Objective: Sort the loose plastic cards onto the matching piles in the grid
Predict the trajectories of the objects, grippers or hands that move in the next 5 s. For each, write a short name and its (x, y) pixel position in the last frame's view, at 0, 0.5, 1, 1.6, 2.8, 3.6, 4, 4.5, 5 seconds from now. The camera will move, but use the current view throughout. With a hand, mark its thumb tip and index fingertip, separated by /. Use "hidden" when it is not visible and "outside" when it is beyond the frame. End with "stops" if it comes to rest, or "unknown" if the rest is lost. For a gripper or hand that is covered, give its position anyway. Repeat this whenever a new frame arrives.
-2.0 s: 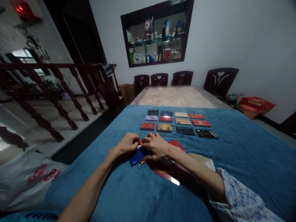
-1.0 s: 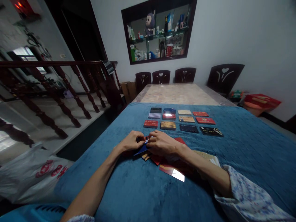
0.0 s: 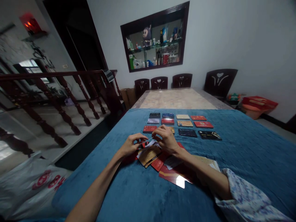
blue plastic card: (147, 141) (148, 135) (148, 137) (149, 136) (151, 128) (166, 115) (170, 111) stops
left hand: (145, 143)/(148, 142) (142, 139)/(145, 139) (141, 138)/(143, 138) (142, 137)/(145, 135) (145, 134)/(148, 127) (160, 121)/(162, 113) (164, 116)/(165, 111) (164, 117)/(165, 113) (163, 117)/(165, 115)
right hand: (153, 137)/(152, 138) (152, 139)/(150, 136) (154, 136)/(149, 132) (156, 134)/(150, 132) (158, 133)/(153, 124) (172, 119)/(169, 112) (174, 115)/(172, 110) (174, 116)/(172, 112) (173, 117)/(172, 113)

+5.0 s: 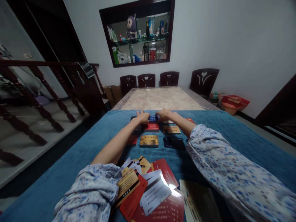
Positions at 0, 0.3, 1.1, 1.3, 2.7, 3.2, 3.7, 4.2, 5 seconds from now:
gold card with black stripe: (126, 186) (126, 186) (126, 186) (126, 186) (126, 186) (127, 180) (127, 179) (129, 169) (129, 158)
left hand: (146, 122)/(149, 119) (145, 123)/(150, 119) (146, 122)/(150, 117) (144, 120)/(149, 113) (118, 168)/(122, 169) (125, 197)/(123, 186) (123, 197)/(122, 184) (115, 179)/(121, 180) (116, 168)/(126, 160)
right hand: (158, 122)/(156, 117) (158, 122)/(156, 118) (158, 122)/(155, 117) (158, 123)/(156, 116) (134, 170)/(129, 165) (134, 188)/(127, 175) (134, 188)/(132, 175) (132, 174)/(135, 174) (139, 163)/(128, 155)

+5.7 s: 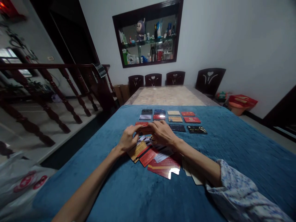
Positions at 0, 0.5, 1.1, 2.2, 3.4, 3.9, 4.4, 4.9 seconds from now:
gold card with black stripe: (145, 130) (159, 121) (174, 117) (175, 117) (176, 117) stops
left hand: (137, 134)/(143, 127) (150, 125)/(155, 118) (165, 121)/(168, 114) (169, 121)/(170, 120) (169, 122)/(171, 119) (178, 137)/(181, 133) (194, 165)/(189, 146) (196, 160)/(190, 149)
right hand: (153, 132)/(147, 125) (166, 122)/(162, 116) (178, 120)/(175, 113) (180, 119)/(179, 119) (180, 119)/(179, 116) (186, 127)/(181, 123) (192, 141)/(187, 138) (199, 153)/(189, 152)

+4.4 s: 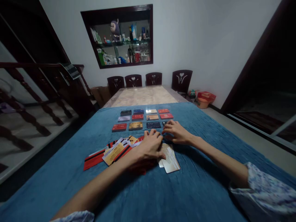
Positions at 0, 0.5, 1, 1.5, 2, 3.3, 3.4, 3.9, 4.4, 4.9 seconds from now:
black card with cream back: (170, 160) (170, 160) (171, 159) (166, 153) (162, 144) (159, 143) (159, 144) (159, 141) (161, 139) (165, 132)
left hand: (167, 158)/(162, 142) (168, 153)/(163, 144) (170, 169)/(164, 161) (161, 157)/(163, 156) (154, 148)/(158, 147) (149, 148)/(155, 142) (149, 148)/(155, 142) (149, 146)/(154, 138) (152, 146)/(156, 134) (157, 138)/(160, 127)
right hand: (165, 136)/(161, 135) (171, 146)/(163, 147) (170, 147)/(164, 148) (170, 147)/(162, 145) (167, 145)/(165, 145) (167, 145)/(161, 138) (167, 145)/(160, 138) (165, 145)/(161, 135) (168, 143)/(162, 131) (170, 137)/(166, 125)

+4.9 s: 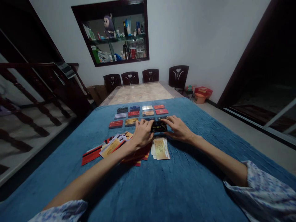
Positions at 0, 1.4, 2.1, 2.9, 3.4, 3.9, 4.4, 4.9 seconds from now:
black card with cream back: (159, 127) (165, 118) stops
black card with yellowish back: (161, 149) (161, 149) (161, 149) (161, 149) (162, 147) (155, 140) (152, 137) (153, 137)
left hand: (152, 133)/(154, 122) (159, 123)/(159, 121) (159, 125)/(160, 120) (166, 162)/(163, 147) (163, 154)/(160, 152) (147, 141)/(151, 141) (141, 139)/(147, 132) (143, 141)/(148, 135)
right hand: (164, 132)/(160, 120) (171, 123)/(166, 118) (171, 122)/(167, 117) (162, 136)/(159, 138) (165, 138)/(159, 140) (161, 140)/(157, 140) (161, 135)/(157, 134) (160, 136)/(156, 132)

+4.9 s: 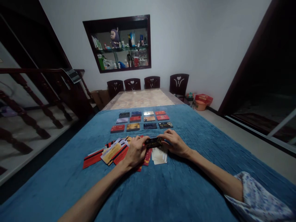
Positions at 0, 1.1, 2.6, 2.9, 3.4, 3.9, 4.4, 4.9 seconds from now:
black card with yellowish back: (154, 142) (154, 139) (166, 123) (167, 123) (166, 124) (166, 124) (166, 126) hidden
left hand: (144, 146)/(150, 140) (146, 143)/(150, 138) (161, 127)/(161, 123) (161, 128)/(161, 125) (160, 129)/(160, 127) (160, 129)/(161, 124) (145, 130)/(148, 130) (128, 142)/(130, 140)
right hand: (161, 142)/(157, 137) (160, 143)/(156, 134) (172, 126)/(167, 120) (171, 127)/(167, 122) (172, 128)/(168, 124) (171, 128)/(168, 126) (170, 125)/(166, 120) (151, 128)/(149, 130)

